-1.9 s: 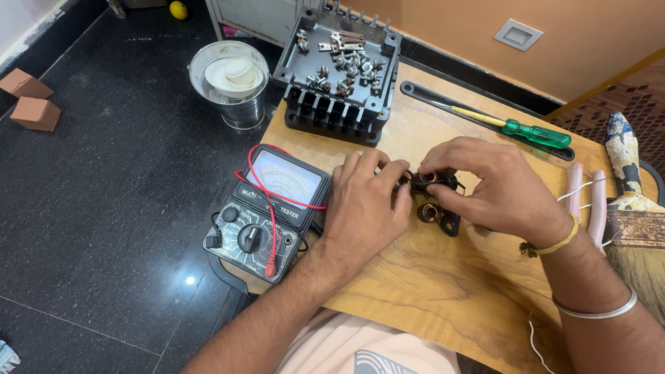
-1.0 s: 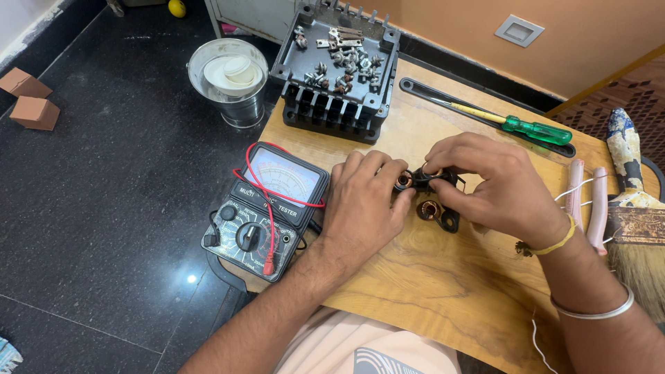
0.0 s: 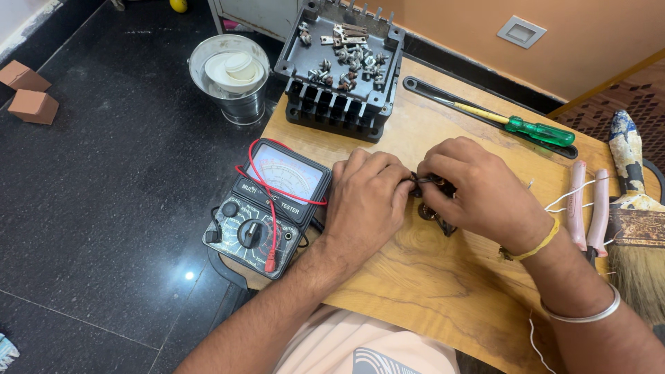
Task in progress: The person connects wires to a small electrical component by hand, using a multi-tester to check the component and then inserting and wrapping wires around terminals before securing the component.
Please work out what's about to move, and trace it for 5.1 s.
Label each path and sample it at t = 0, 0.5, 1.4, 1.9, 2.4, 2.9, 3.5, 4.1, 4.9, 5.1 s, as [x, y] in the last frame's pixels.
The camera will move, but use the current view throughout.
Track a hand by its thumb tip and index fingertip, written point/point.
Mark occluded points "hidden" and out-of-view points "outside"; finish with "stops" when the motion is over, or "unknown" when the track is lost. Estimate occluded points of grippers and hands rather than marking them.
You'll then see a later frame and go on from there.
left hand: [408, 188]/[407, 180] [403, 184]/[409, 174] [411, 175]/[412, 173] [412, 181]/[414, 175] [412, 181]/[414, 175] [402, 186]/[410, 177] [403, 191]/[410, 177] [407, 200]/[410, 168] [417, 204]/[410, 173] [424, 203]/[415, 174]
right hand: [428, 190]/[424, 176] [427, 189]/[425, 176] [434, 201]/[434, 174] [440, 196]/[434, 183] [435, 197]/[429, 182] [436, 200]/[429, 187] [432, 198]/[428, 188] [443, 197]/[434, 163] [445, 193]/[435, 166] [447, 193]/[439, 160]

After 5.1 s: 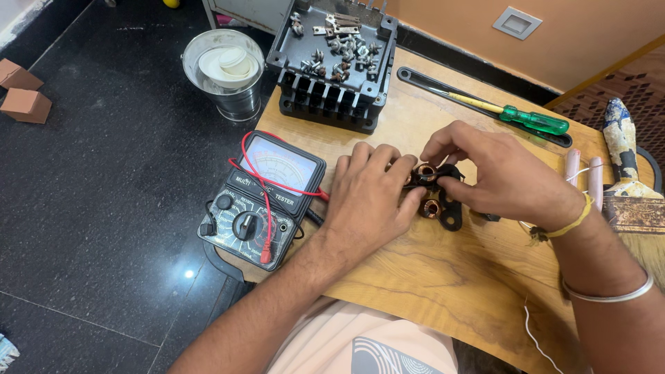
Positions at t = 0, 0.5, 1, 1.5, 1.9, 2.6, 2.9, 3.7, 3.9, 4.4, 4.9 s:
black component with copper coils and wires: [428, 182] [440, 185] [441, 185] [439, 184] [440, 184] [441, 188] [444, 190] [452, 185] [451, 188] [443, 177] [437, 172]
left hand: [418, 194]/[409, 165] [430, 191]/[428, 168] [426, 191]/[430, 166] [427, 190]/[428, 165] [426, 191]/[425, 168] [427, 190]/[429, 172] [428, 192]/[432, 169] [448, 190]/[447, 168] [455, 182]/[445, 169] [438, 163]/[423, 142] [423, 195]/[432, 153]
right hand: [441, 183]/[432, 151] [443, 195]/[466, 192] [434, 199]/[445, 199] [440, 195]/[450, 193] [441, 193]/[449, 190] [455, 192]/[459, 184] [458, 218]/[477, 210] [472, 193]/[481, 191] [475, 189]/[490, 194] [449, 196]/[450, 184] [449, 188]/[453, 188]

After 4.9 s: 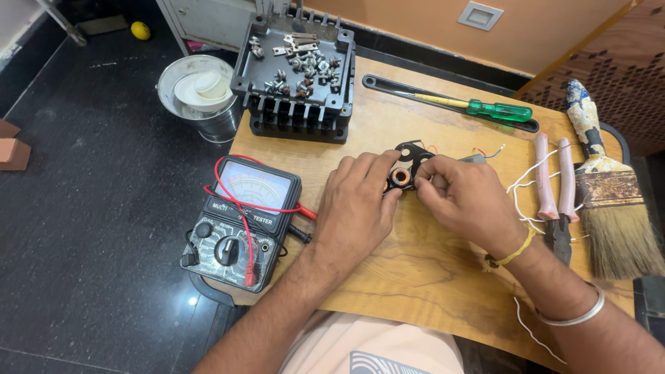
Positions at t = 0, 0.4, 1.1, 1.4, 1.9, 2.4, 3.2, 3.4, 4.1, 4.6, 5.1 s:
left hand: [396, 195]/[397, 154] [397, 195]/[393, 154] [409, 191]/[398, 172] [410, 192]/[398, 174] [409, 191]/[398, 174] [410, 192]/[400, 175] [413, 191]/[404, 174] [412, 191]/[404, 174] [412, 192]/[403, 173] stops
right hand: [421, 184]/[426, 183] [422, 188]/[427, 180] [425, 188]/[430, 180] [425, 188]/[431, 179] [424, 191]/[426, 181] [426, 192]/[431, 183] [425, 197]/[424, 180] [421, 196]/[423, 180] [423, 190]/[433, 187] stops

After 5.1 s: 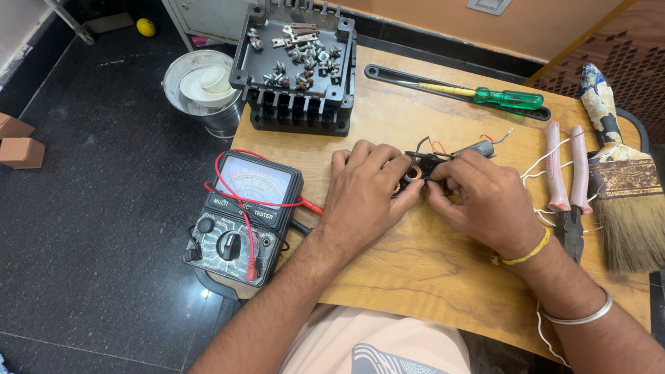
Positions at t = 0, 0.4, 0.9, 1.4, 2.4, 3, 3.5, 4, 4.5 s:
black component with copper coils and wires: [421, 168] [424, 169] [424, 167] [424, 161] [421, 158] [421, 158] [429, 152] stops
left hand: [418, 187]/[409, 162] [415, 185]/[407, 162] [413, 182]/[406, 156] [411, 170]/[395, 156] [406, 150]/[400, 143] [406, 150]/[399, 146] [420, 165]/[431, 138] [427, 156]/[437, 140] [429, 164]/[427, 143]
right hand: [431, 183]/[437, 178] [448, 210]/[457, 187] [443, 198]/[464, 180] [444, 175]/[471, 161] [454, 161]/[485, 147] [438, 149]/[476, 157] [446, 145]/[474, 153] [457, 155]/[463, 147] [440, 164]/[450, 149]

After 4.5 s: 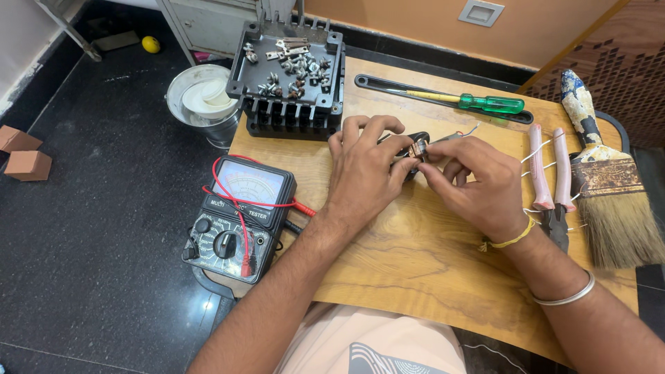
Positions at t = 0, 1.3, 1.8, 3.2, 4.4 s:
right hand: [422, 165]/[431, 151] [438, 159]/[435, 157] [434, 167]/[435, 143] [415, 161]/[430, 156] [439, 153]/[445, 146]

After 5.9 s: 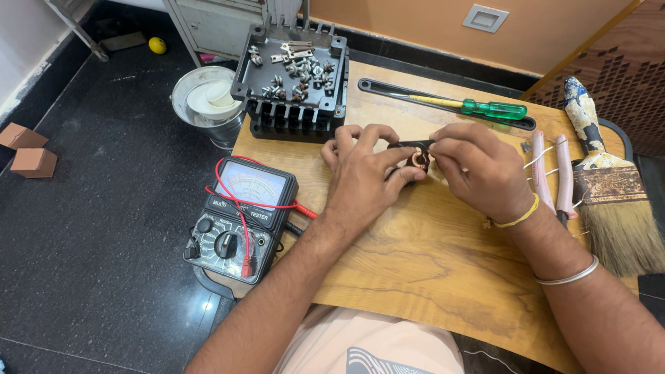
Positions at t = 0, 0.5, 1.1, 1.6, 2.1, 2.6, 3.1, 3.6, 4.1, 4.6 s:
black component with copper coils and wires: [417, 159] [417, 161] [414, 161] [415, 163] [400, 168] stops
left hand: [423, 178]/[413, 158] [418, 178]/[414, 159] [417, 180]/[412, 155] [416, 175]/[410, 162] [393, 207]/[389, 178] [383, 197]/[397, 181] [385, 196]/[395, 172] [390, 200]/[397, 180] [388, 158]/[373, 129] [390, 166]/[385, 153]
right hand: [435, 150]/[437, 148] [432, 150]/[436, 136] [438, 148]/[439, 138] [438, 152]/[436, 143] [439, 149]/[440, 144] [438, 153]/[440, 148] [438, 155]/[438, 148] [436, 154]/[437, 146] [433, 155]/[437, 148] [440, 185]/[431, 163]

